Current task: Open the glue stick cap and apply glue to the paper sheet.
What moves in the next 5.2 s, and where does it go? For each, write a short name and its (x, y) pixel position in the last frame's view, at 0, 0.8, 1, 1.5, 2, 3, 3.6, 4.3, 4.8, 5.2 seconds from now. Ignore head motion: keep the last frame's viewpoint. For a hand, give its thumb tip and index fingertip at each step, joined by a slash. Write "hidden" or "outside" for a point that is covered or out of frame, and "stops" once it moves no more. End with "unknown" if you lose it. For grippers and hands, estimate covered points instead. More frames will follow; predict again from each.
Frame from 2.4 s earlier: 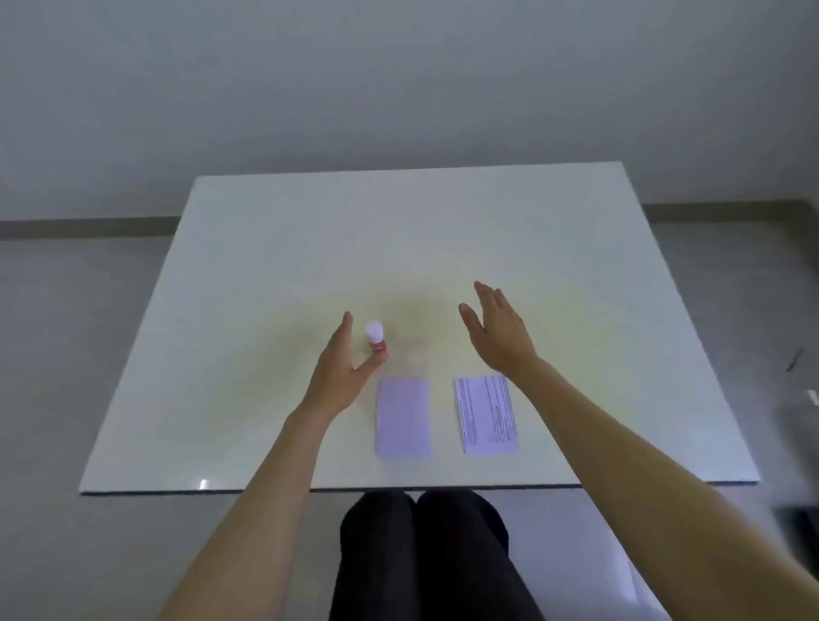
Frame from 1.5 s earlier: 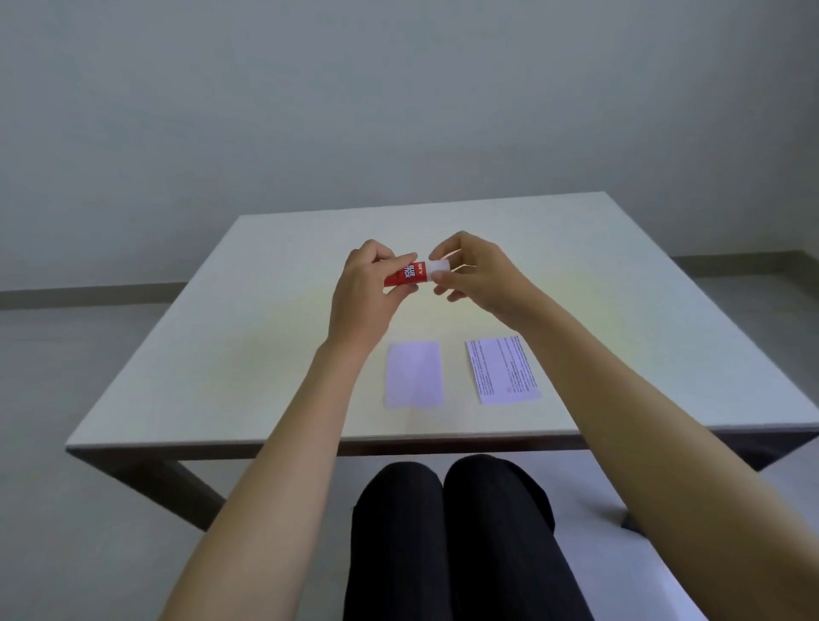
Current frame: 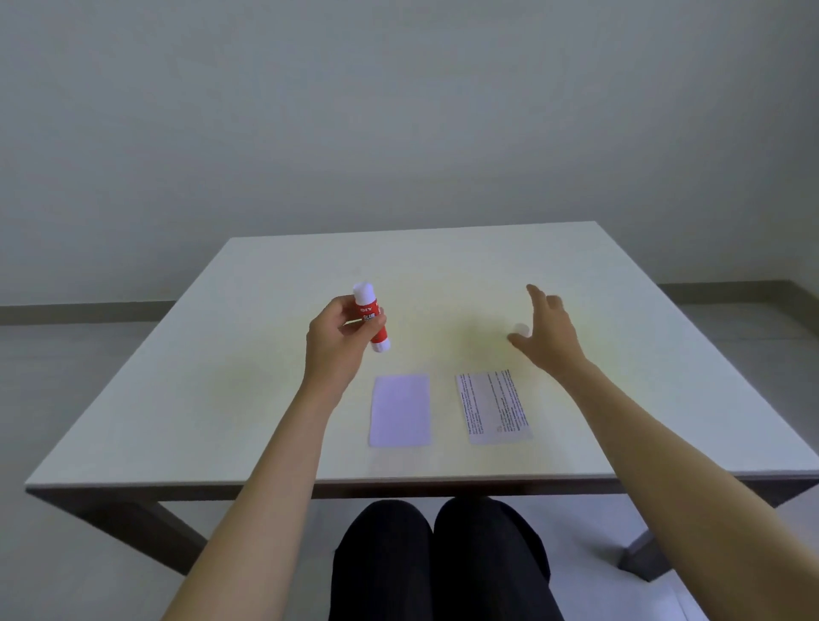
red glue stick: (371, 316) (417, 311) (417, 317) (417, 312) (415, 319) (422, 326) (483, 336) (401, 390) (406, 394) (421, 378)
left hand: (380, 316)/(375, 308) (422, 306)/(414, 307) (424, 309)/(410, 313) (425, 304)/(409, 310) (426, 309)/(405, 314) (429, 321)/(414, 326) (380, 413)/(376, 359) (388, 427)/(391, 370) (391, 436)/(387, 368) (389, 436)/(387, 369)
right hand: (513, 335)/(530, 290) (447, 316)/(431, 345) (444, 317)/(426, 344) (441, 319)/(435, 320) (446, 320)/(427, 349) (448, 326)/(444, 366) (491, 319)/(495, 334) (390, 396)/(393, 398) (394, 403)/(391, 401) (410, 385)/(409, 385)

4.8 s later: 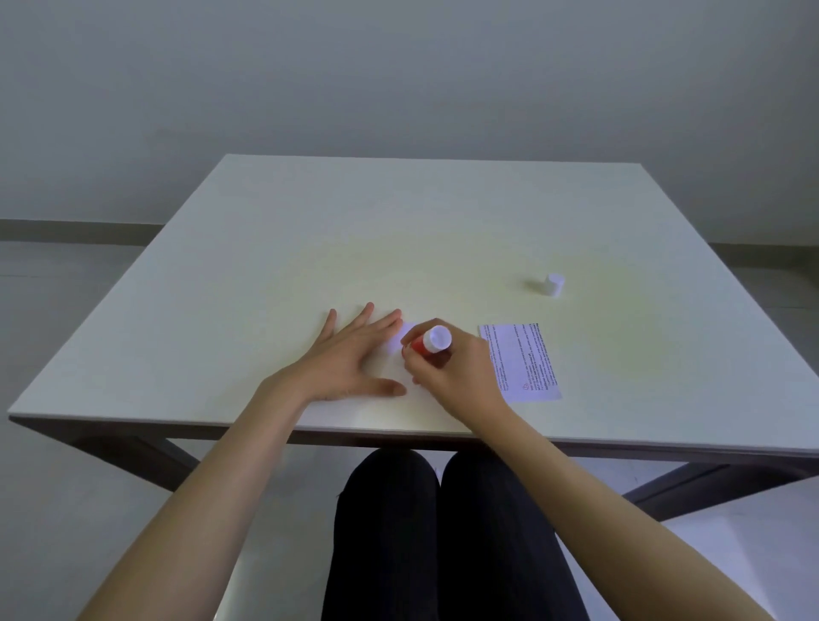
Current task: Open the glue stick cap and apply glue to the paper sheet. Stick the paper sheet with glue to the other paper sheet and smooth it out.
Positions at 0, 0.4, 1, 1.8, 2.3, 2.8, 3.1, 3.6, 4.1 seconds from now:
red glue stick: (426, 343) (443, 326) (449, 343) (476, 358) (501, 338) (442, 305) (392, 256) (353, 253) (354, 259)
left hand: (406, 386)/(403, 313) (404, 386)/(403, 314) (405, 386)/(402, 313) (405, 385)/(402, 314) (404, 386)/(401, 310) (454, 312)/(453, 302) (395, 256)/(405, 281) (352, 255)/(358, 273) (365, 265)/(324, 230)
right hand: (413, 352)/(409, 350) (432, 333)/(430, 334) (434, 350)/(430, 349) (457, 366)/(453, 367) (487, 340)/(478, 342) (448, 307)/(445, 308) (461, 330)/(447, 327) (482, 353)/(477, 337) (436, 360)/(424, 347)

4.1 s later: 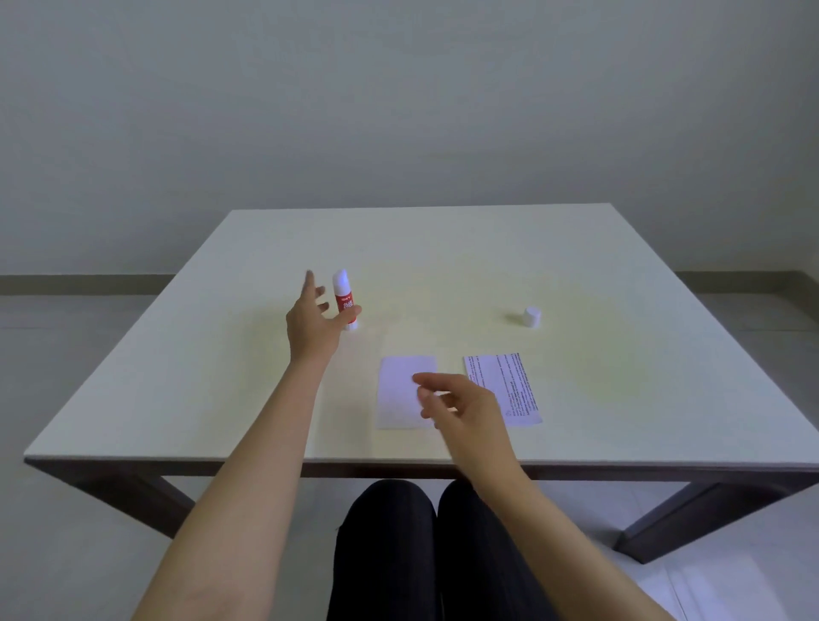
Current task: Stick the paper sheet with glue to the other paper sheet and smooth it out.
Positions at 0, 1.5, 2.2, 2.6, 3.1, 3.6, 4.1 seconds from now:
blank paper sheet: (407, 392) (497, 348) (496, 376) (501, 381) (503, 384) (500, 390) (481, 388)
left hand: (357, 306)/(320, 276) (476, 343)/(479, 346) (463, 381)/(465, 388) (470, 382)/(470, 392) (469, 384)/(469, 395) (472, 386)/(465, 390) (446, 391)/(439, 383)
right hand: (420, 390)/(410, 378) (537, 352)/(531, 353) (520, 383)/(532, 397) (525, 392)/(542, 407) (527, 395)/(544, 408) (525, 392)/(530, 372) (513, 393)/(520, 405)

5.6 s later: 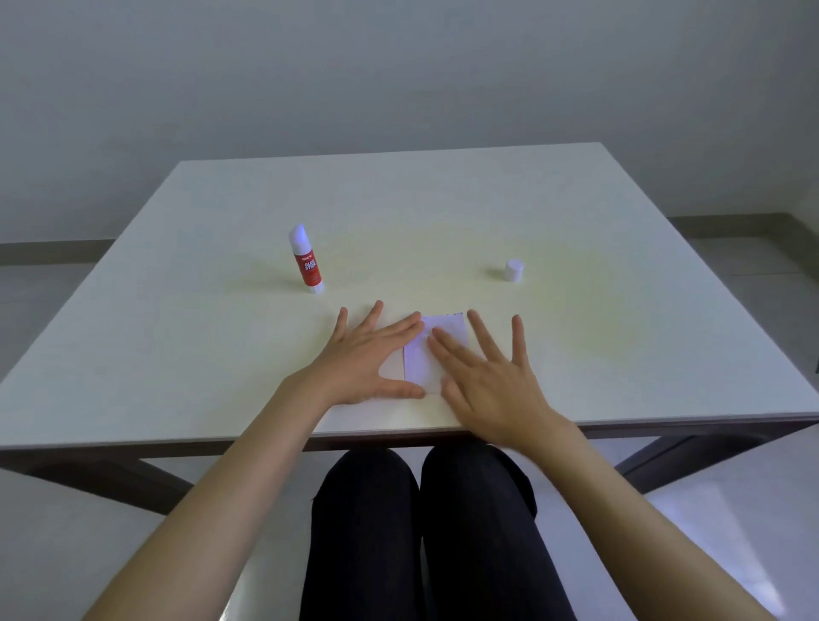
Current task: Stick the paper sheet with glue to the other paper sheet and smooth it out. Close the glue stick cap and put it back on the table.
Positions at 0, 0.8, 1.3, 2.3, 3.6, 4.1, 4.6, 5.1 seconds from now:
red glue stick: (307, 260) (307, 260) (307, 260) (307, 260) (307, 260) (307, 260) (307, 260) (416, 250)
left hand: (426, 387)/(422, 315) (425, 387)/(419, 310) (423, 383)/(418, 312) (420, 378)/(417, 312) (421, 378)/(416, 310) (423, 378)/(415, 311) (312, 269)/(267, 248) (413, 248)/(423, 242)
right hand: (445, 372)/(431, 329) (437, 411)/(414, 358) (462, 412)/(441, 355) (471, 338)/(454, 300) (454, 337)/(441, 298) (453, 363)/(440, 319) (448, 362)/(461, 296) (471, 309)/(453, 319)

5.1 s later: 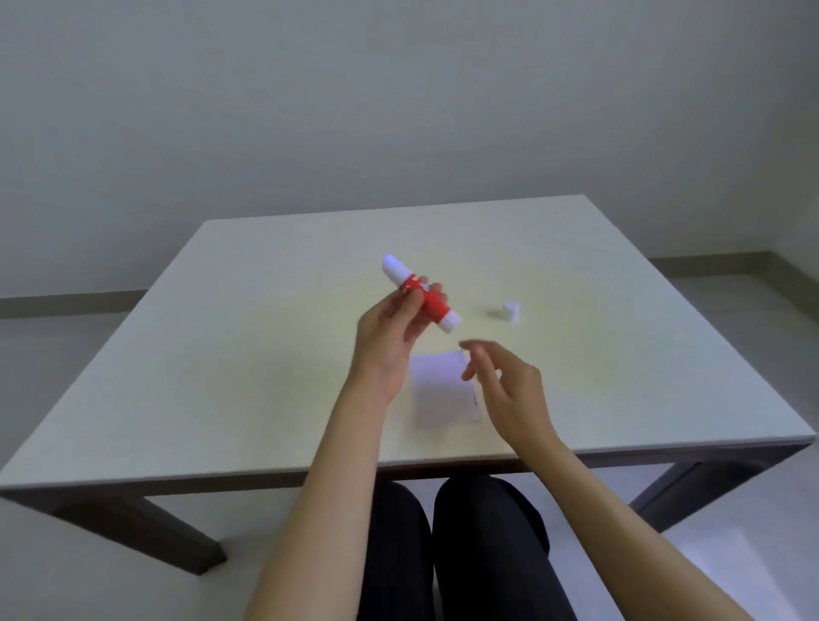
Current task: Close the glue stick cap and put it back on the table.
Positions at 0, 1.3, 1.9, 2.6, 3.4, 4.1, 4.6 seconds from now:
red glue stick: (422, 294) (436, 310) (387, 307) (410, 321) (404, 346) (358, 315) (360, 322)
white glue stick cap: (511, 311) (511, 311) (484, 301) (444, 285) (422, 337) (354, 297) (357, 304)
left hand: (420, 292)/(428, 287) (437, 302)/(442, 300) (396, 303)/(394, 294) (416, 316)/(420, 301) (422, 351)/(401, 338) (378, 309)/(347, 315) (380, 320)/(349, 321)
right hand: (472, 345)/(457, 355) (462, 323)/(448, 334) (516, 316)/(510, 289) (444, 294)/(430, 267) (417, 321)/(439, 338) (440, 338)/(454, 358) (460, 353)/(465, 365)

